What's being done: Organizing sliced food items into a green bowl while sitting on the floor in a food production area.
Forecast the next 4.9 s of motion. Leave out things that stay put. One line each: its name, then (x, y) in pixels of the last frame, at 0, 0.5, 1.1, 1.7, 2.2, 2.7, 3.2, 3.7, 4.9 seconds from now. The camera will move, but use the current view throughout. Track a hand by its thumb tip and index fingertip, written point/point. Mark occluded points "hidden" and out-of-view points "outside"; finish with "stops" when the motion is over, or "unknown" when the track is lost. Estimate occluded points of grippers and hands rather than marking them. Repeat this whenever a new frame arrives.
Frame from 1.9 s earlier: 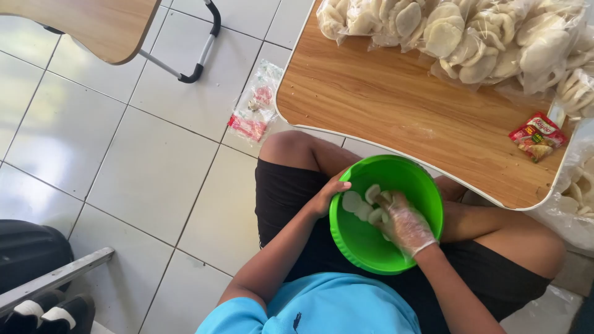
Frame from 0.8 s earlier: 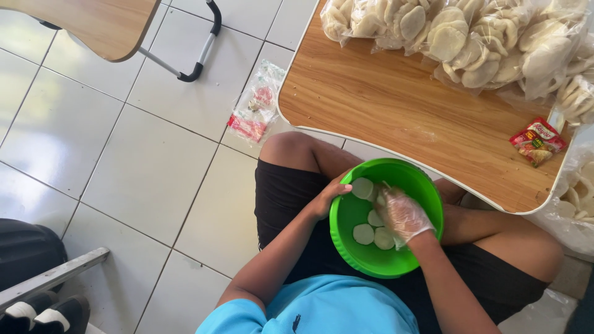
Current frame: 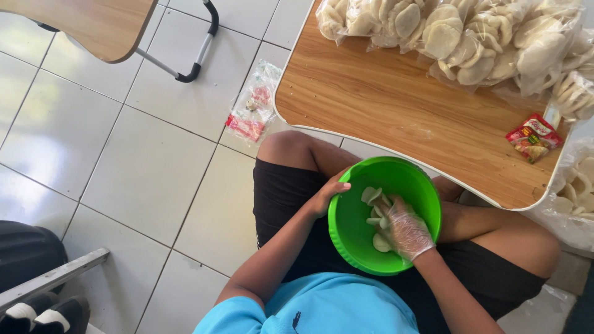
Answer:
pile of white round food slices: (378, 217) (384, 210) (382, 223) (374, 211) (383, 217) (380, 216) (376, 219) (365, 210) (384, 220)
right hand: (376, 226)/(372, 199) (383, 203)/(383, 181) (383, 209)/(378, 191) (363, 225)/(376, 195) (387, 206)/(392, 193) (384, 208)/(387, 204) (369, 214)/(372, 192) (355, 232)/(357, 191) (391, 205)/(388, 193)

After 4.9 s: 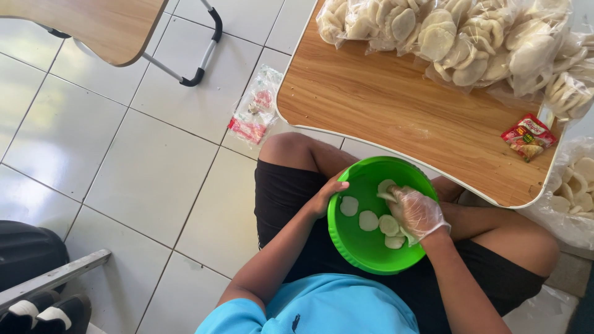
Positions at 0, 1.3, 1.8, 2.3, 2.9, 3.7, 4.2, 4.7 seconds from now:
pile of white round food slices: (384, 218) (386, 187) (386, 187) (373, 211) (356, 224) (341, 229) (367, 230) (358, 231)
left hand: (349, 182)/(364, 160) (355, 182)/(369, 161) (356, 179)/(369, 160) (351, 183)/(363, 162) (344, 190)/(360, 176) stops
right hand: (391, 204)/(388, 193) (367, 199)/(372, 180) (365, 210)/(368, 183) (377, 221)/(378, 202) (373, 231)/(375, 196) (342, 226)/(345, 193) (393, 209)/(392, 199) (382, 218)/(382, 212)

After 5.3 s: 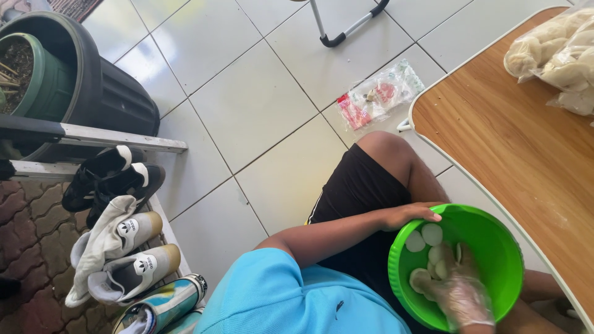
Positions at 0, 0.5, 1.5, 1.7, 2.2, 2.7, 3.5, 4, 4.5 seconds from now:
pile of white round food slices: (433, 260) (432, 261) (433, 258) (441, 252) (421, 260) (438, 263) (436, 259) (432, 270) (425, 263)
right hand: (414, 277)/(437, 239) (454, 246)/(453, 233) (437, 281)/(437, 244) (446, 256)/(450, 239) (423, 253)/(438, 234) (464, 266)/(473, 259) (461, 254)/(449, 234) (460, 264)/(459, 253) (424, 273)/(439, 251)

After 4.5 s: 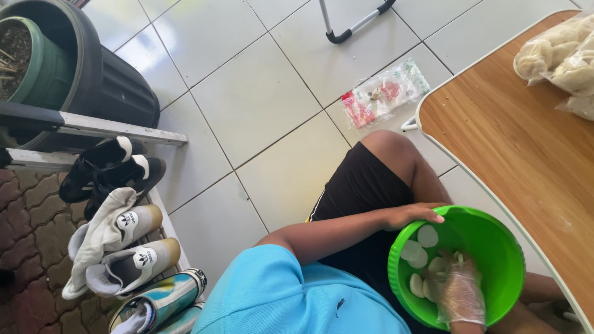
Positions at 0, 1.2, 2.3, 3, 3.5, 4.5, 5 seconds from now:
pile of white round food slices: (427, 263) (430, 264) (432, 268) (437, 266) (436, 264) (416, 262) (431, 276)
right hand: (423, 273)/(439, 252) (442, 272)/(441, 255) (419, 291)/(455, 249) (448, 270)/(453, 253) (446, 270)/(455, 249) (398, 253)/(426, 224) (429, 285)/(439, 259)

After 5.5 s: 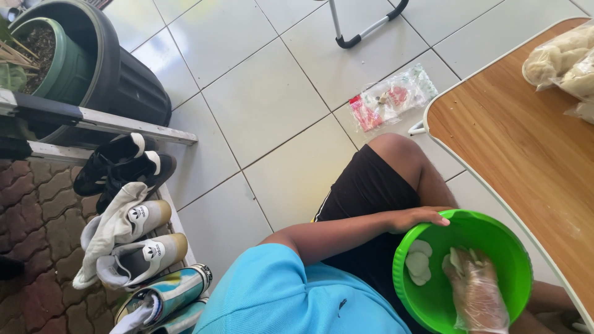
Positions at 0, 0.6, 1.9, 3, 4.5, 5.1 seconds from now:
pile of white round food slices: (440, 263) (444, 266) (433, 271) (435, 266) (430, 283) (435, 270)
right hand: (447, 270)/(452, 251) (471, 271)/(481, 252) (435, 259)/(444, 248) (418, 252)/(437, 231) (445, 269)/(445, 252) (429, 276)/(440, 257)

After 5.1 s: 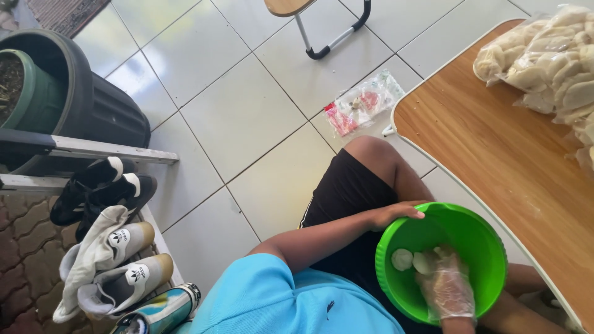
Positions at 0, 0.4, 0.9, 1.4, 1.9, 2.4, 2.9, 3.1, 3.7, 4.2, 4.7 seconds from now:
green plastic bowl: (441, 264) (443, 264) (448, 223) (517, 233) (559, 245) (549, 232) (568, 219) (582, 216) (587, 216) stops
pile of white round food slices: (420, 263) (435, 259) (463, 224) (528, 225) (585, 231) (566, 221) (568, 220) (584, 214) outside stops
left hand: (426, 220)/(446, 210) (429, 217)/(444, 205) (408, 177)/(440, 147) (443, 194)/(473, 155) (451, 202)/(486, 165) (464, 188)/(494, 157) (518, 160)/(514, 167) (525, 164)/(527, 158) outside outside outside
right hand: (415, 269)/(423, 250) (452, 248)/(453, 236) (508, 283)/(540, 274) outside outside outside outside outside outside outside outside

